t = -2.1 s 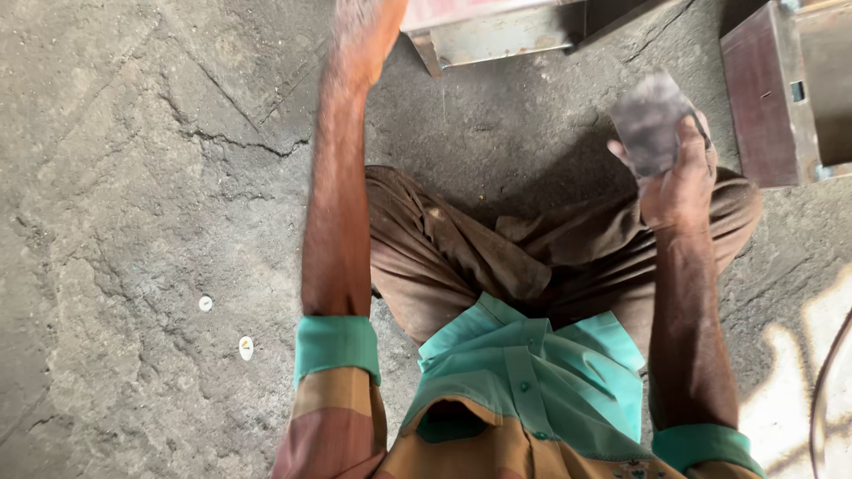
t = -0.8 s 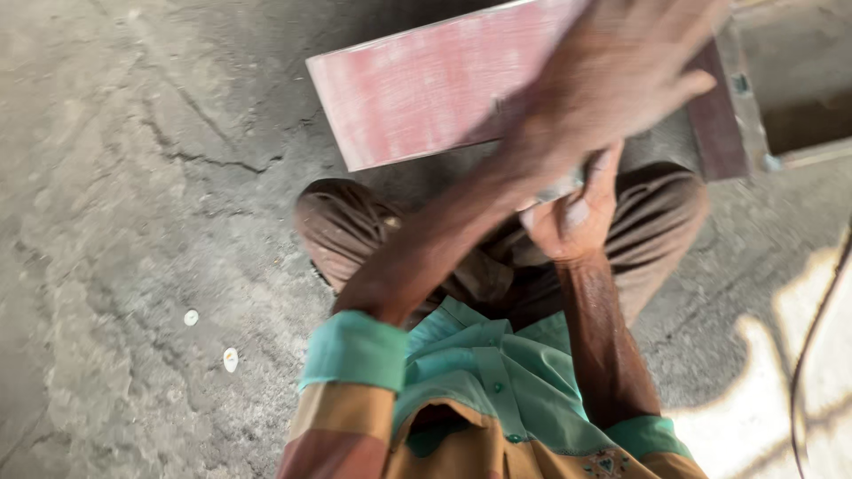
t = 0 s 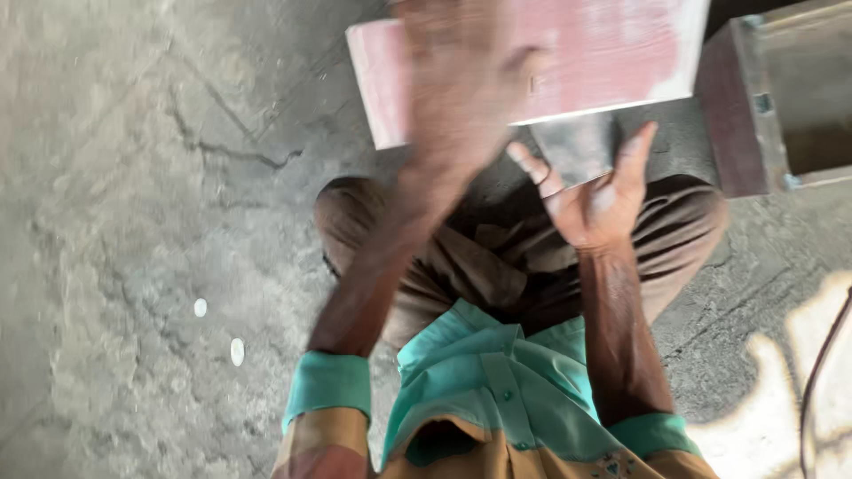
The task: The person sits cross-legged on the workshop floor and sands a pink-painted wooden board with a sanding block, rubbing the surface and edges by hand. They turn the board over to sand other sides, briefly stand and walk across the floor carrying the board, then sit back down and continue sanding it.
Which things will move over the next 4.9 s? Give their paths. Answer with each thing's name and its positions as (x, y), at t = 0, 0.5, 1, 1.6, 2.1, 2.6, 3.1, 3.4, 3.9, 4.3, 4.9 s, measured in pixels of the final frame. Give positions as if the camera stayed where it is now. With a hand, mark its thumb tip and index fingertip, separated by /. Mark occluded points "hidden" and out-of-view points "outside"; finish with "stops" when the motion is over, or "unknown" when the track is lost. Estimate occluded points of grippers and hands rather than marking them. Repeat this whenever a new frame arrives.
metal drawer with sanded pink front: (552, 56) (547, 44) (528, 56) (512, 98) (500, 93) (494, 92) (491, 95) (488, 98) (485, 97) (482, 99) (490, 98)
grey sandpaper piece: (575, 146) (589, 135) (577, 138) (601, 191) (619, 149) (617, 156) (602, 154) (637, 144) (610, 150) (644, 144) (572, 154)
left hand: (544, 58)/outside (484, 73)/outside (392, 82)/(330, 29) (362, 109)/(333, 63) (361, 106)/(340, 56) (360, 107)/(334, 65) (356, 113)/(330, 69) (355, 109)/(329, 69) (354, 108)/(327, 66) (353, 108)/(325, 71) (358, 114)/(328, 75)
right hand: (649, 139)/(580, 100) (663, 115)/(594, 89) (649, 126)/(576, 103) (622, 197)/(610, 169) (574, 174)/(638, 137) (556, 168)/(622, 131) (548, 182)/(606, 138) (551, 170)/(612, 131) (546, 176)/(610, 133) (570, 174)/(622, 127) (555, 184)/(622, 135)

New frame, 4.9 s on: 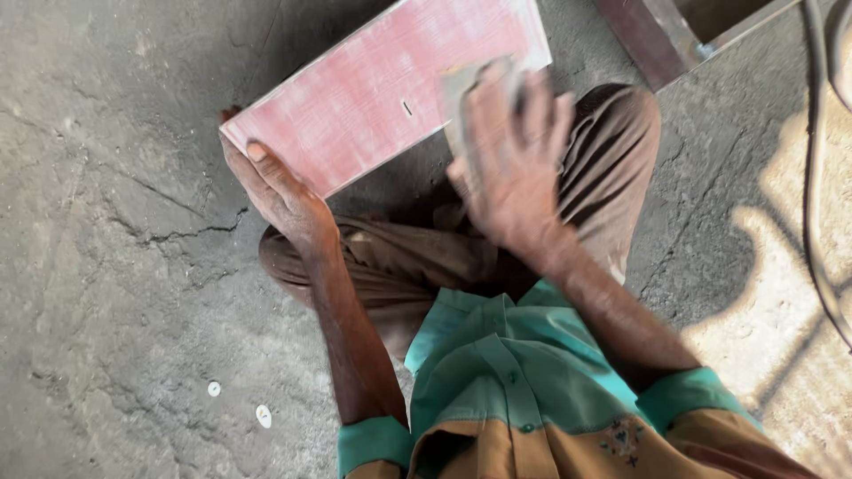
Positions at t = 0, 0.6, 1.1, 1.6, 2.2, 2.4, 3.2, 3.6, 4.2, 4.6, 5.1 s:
metal drawer with sanded pink front: (383, 88) (383, 96) (387, 93) (390, 98) (390, 100) (399, 88) (398, 85) (403, 86) (442, 133) (433, 130) (294, 4)
grey sandpaper piece: (477, 113) (542, 83) (515, 81) (494, 48) (515, 36) (540, 71) (545, 81) (562, 98) (524, 188) (503, 186) (548, 92)
left hand: (258, 156)/(220, 128) (252, 155)/(218, 129) (259, 154)/(226, 123) (267, 153)/(237, 124) (260, 153)/(242, 119) (258, 153)/(239, 117) (252, 149)/(236, 113) (252, 145)/(237, 108) (308, 223)/(299, 173) (409, 236)/(386, 197) (283, 61)/(275, 25)
right hand: (475, 147)/(514, 76) (489, 146)/(516, 85) (468, 133)/(505, 59) (466, 97)/(495, 9) (483, 102)/(518, 14) (497, 113)/(529, 28) (501, 115)/(535, 21) (535, 126)/(563, 50) (569, 157)/(519, 138) (537, 147)/(500, 130) (583, 81)/(561, 70)

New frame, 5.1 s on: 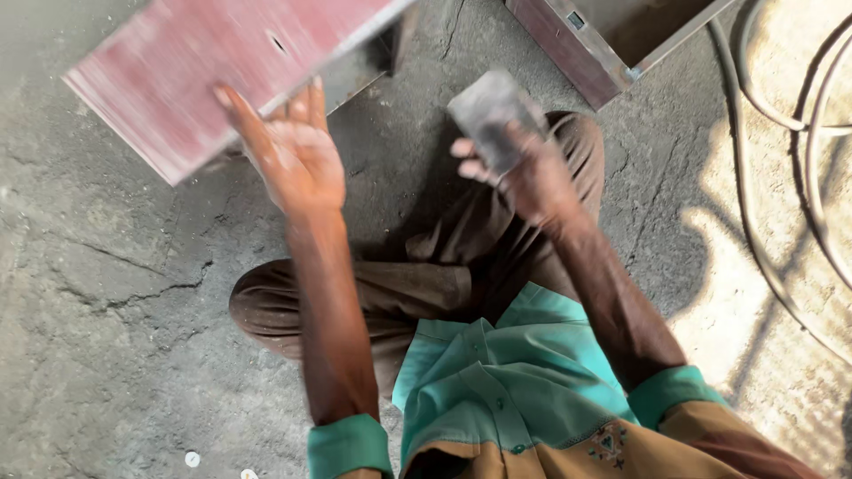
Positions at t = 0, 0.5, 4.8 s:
metal drawer with sanded pink front: (240, 60) outside (259, 10)
grey sandpaper piece: (495, 120) (651, 17) (450, 117)
left hand: (233, 116)/(222, 79) outside outside
right hand: (525, 109)/(505, 99) (640, 16)/(639, 11) (410, 23)/(398, 26)

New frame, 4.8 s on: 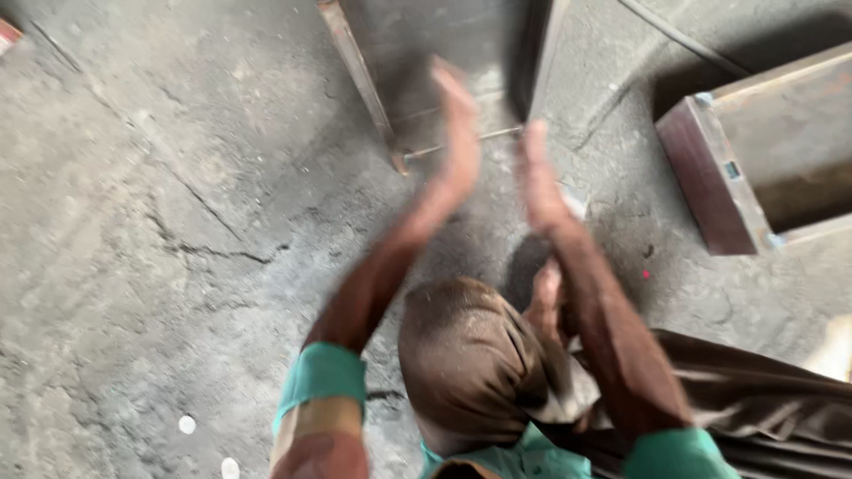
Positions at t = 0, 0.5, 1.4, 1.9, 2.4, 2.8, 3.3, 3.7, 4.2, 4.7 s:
metal drawer with sanded pink front: (446, 60) (457, 55) (477, 47) (432, 5) outside outside outside hidden hidden hidden
metal drawer with maroon-pink front: (779, 153) (779, 153) (825, 149) outside outside hidden hidden hidden hidden hidden
right hand: (577, 118)/(552, 110) (677, 158)/(649, 157) (682, 168)/(715, 163) outside outside unknown

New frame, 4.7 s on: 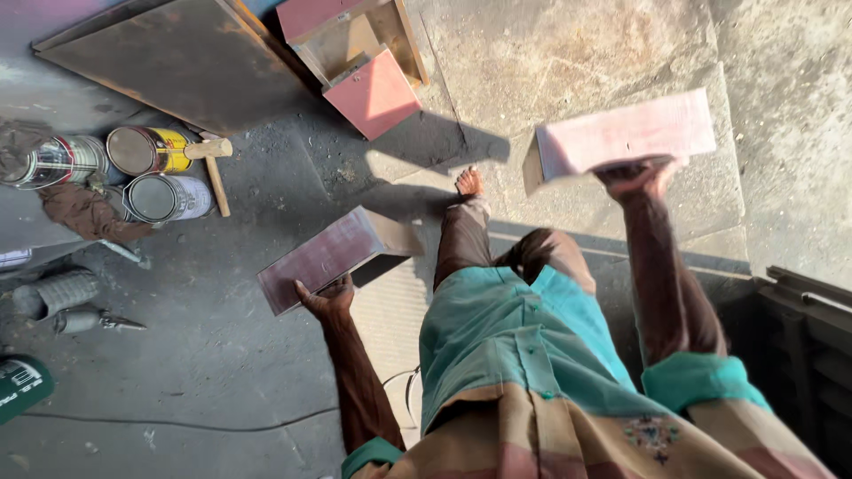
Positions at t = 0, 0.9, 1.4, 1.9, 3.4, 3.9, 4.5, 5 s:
metal drawer with sanded pink front: (335, 257) (417, 168) (454, 136) (467, 114) outside stops
metal drawer with maroon-pink front: (619, 140) (511, 40) (473, 4) (473, 4) (473, 4) (473, 4) (473, 4) hidden
flat pink-and-white streaked panel: hidden hidden hidden hidden hidden hidden (652, 18) (556, 158)
left hand: (281, 269)/(306, 248) (391, 169)/(400, 161) (428, 135)/(435, 133) (440, 100)/(447, 110) (503, 73)/(491, 85) (517, 122)/(511, 129) (499, 191)/(493, 190) (530, 405)/(533, 397)

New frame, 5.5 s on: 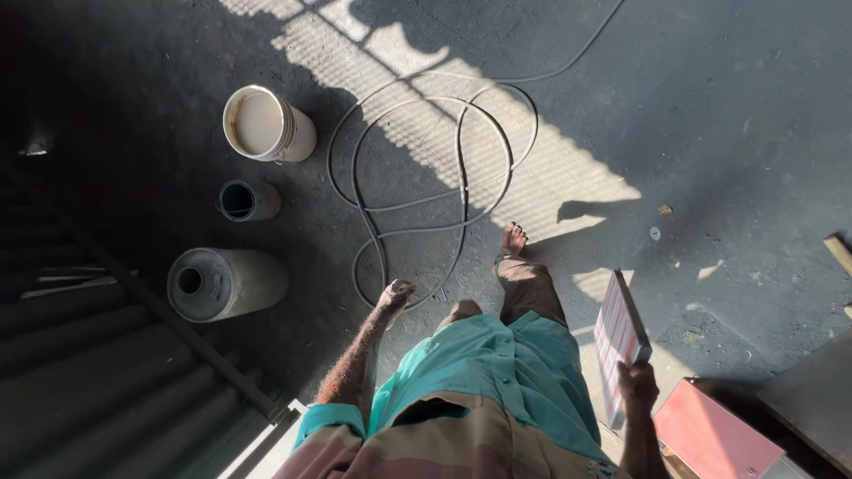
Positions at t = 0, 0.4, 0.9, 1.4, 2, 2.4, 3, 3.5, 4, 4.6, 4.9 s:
flat pink-and-white streaked panel: (619, 339) (623, 180) (600, 34) outside outside outside outside outside stops
left hand: (423, 274)/(420, 274) (410, 132)/(412, 136) outside outside outside outside outside outside outside outside outside
right hand: (613, 341)/(637, 349) (624, 184)/(649, 194) (608, 33)/(627, 33) outside outside outside outside outside outside outside outside

